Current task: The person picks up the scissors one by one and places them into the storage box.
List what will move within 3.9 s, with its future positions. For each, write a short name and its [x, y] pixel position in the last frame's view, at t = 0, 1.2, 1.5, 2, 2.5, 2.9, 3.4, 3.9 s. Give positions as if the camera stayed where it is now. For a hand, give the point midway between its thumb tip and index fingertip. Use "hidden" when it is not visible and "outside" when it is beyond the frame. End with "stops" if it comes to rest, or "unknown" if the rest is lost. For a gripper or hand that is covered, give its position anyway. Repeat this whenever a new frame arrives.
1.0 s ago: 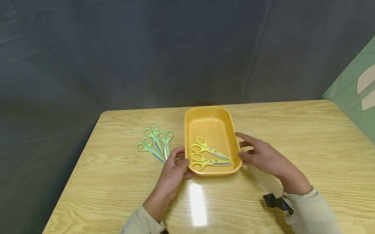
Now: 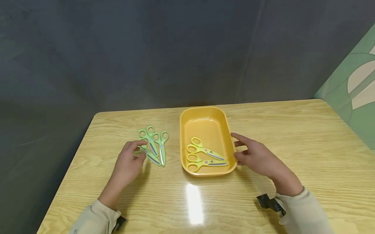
left hand: [151, 147] [152, 156] [152, 156] [150, 159] [151, 159] [154, 158] [156, 159] [157, 161]

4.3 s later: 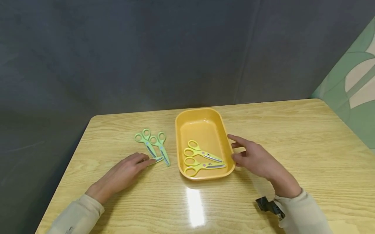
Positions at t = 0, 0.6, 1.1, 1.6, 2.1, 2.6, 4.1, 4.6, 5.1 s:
green safety scissors: [149, 162] [149, 162] [149, 161] [149, 161] [148, 162] [148, 160] [153, 158] [155, 156] [156, 154]
left hand: [154, 164] [152, 163] [152, 163] [152, 163] [151, 164] [154, 162] [160, 159] [162, 157] [163, 155]

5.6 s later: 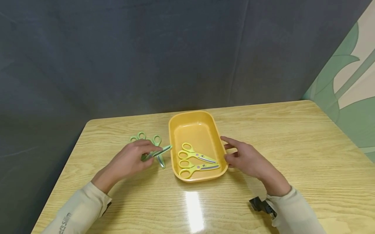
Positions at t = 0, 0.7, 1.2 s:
green safety scissors: [156, 153] [161, 153] [164, 153]
left hand: [163, 154] [169, 154] [171, 154]

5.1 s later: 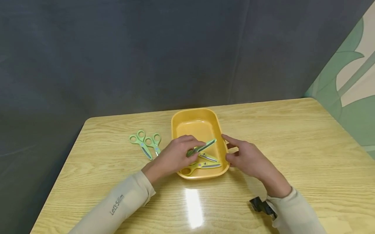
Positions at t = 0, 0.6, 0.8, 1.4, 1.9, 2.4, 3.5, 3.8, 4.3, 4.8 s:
green safety scissors: [200, 149] [202, 154] [202, 157] [203, 160] [203, 161] [203, 163] [201, 159] [200, 159] stops
left hand: [206, 150] [208, 155] [208, 158] [208, 162] [208, 164] [208, 165] [206, 160] [206, 160] [206, 152] [180, 133]

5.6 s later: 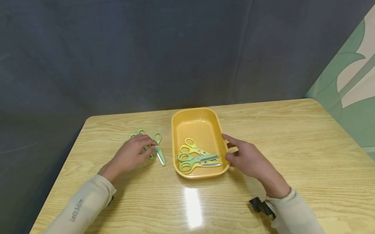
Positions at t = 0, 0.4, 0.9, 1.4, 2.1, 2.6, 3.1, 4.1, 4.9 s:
green safety scissors: [142, 141] [144, 143] [144, 144] [143, 146] [142, 149] [142, 154] [144, 155] [144, 157] [144, 158]
left hand: [161, 147] [149, 147] [146, 145] [145, 147] [148, 152] [149, 156] [149, 157] [152, 159] [153, 159]

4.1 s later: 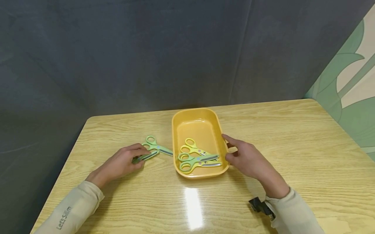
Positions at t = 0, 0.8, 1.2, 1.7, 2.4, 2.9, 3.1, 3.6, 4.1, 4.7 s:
green safety scissors: [145, 157] [144, 158] [144, 159] [146, 157] [149, 157] [152, 154] [154, 153] [158, 150] [162, 147] [173, 142]
left hand: [152, 159] [153, 159] [153, 159] [155, 157] [160, 156] [162, 152] [163, 151] [168, 148] [172, 145] [182, 143]

